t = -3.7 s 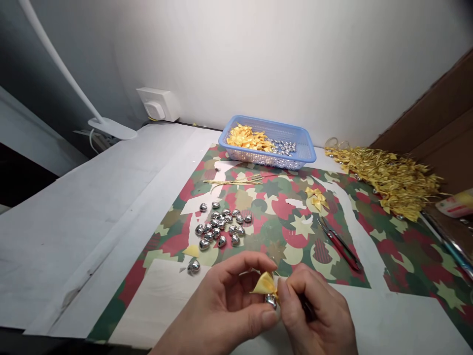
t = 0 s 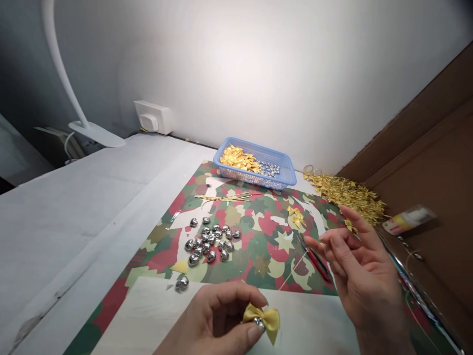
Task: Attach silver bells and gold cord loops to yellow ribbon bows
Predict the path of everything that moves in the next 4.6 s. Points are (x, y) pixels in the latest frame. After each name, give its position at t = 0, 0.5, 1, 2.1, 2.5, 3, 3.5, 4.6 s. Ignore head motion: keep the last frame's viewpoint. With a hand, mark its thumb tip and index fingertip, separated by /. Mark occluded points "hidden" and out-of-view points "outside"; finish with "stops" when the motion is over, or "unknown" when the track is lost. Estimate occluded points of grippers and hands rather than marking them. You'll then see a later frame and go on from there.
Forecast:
yellow ribbon bow with silver bell: (262, 320) (261, 315) outside (265, 310) stops
sewing needle with thread: (305, 253) (288, 293) hidden (298, 296) (295, 275) (291, 284) hidden hidden
left hand: (268, 329)/(268, 314) (266, 322)/(262, 274) outside/(269, 273) (255, 293)/(259, 299) (252, 283)/(258, 291) (234, 207)/(232, 208) (242, 190)/(239, 183) (268, 246)/(260, 243)
right hand: (335, 236)/(338, 213) (301, 274)/(297, 280) (271, 327)/(257, 336) (308, 289)/(288, 278) (309, 268)/(296, 253) (295, 278)/(289, 257) (293, 276)/(285, 257) (277, 290)/(270, 269)

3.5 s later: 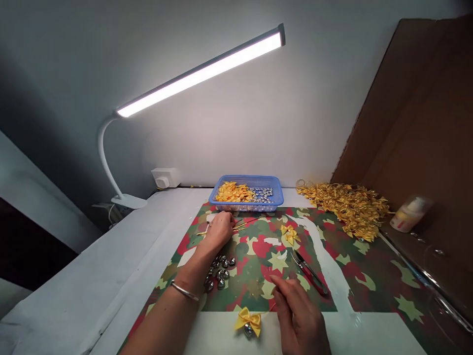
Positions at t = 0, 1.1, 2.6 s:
gold cord loop: hidden (243, 297) (270, 346)
left hand: (240, 220)/(238, 214) (249, 269)/(248, 268) (261, 325)/(271, 327)
right hand: (280, 294)/(269, 277) (263, 309)/(252, 289) (278, 291)/(276, 312)

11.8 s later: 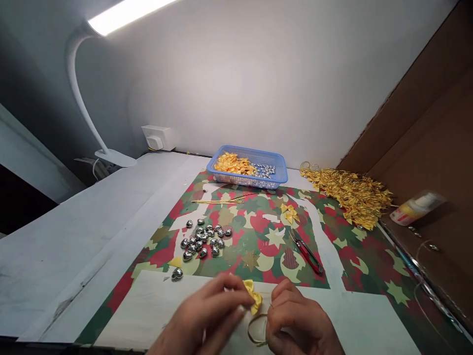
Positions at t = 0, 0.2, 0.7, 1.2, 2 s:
yellow ribbon bow with silver bell: hidden (254, 301) (257, 295) (263, 295) (261, 310)
gold cord loop: (257, 330) (268, 326) (270, 317) (272, 308) (265, 331)
right hand: (267, 336)/(272, 349) (279, 330)/(278, 343) (281, 316)/(278, 329) (279, 302)/(277, 321) (276, 304)/(272, 321)

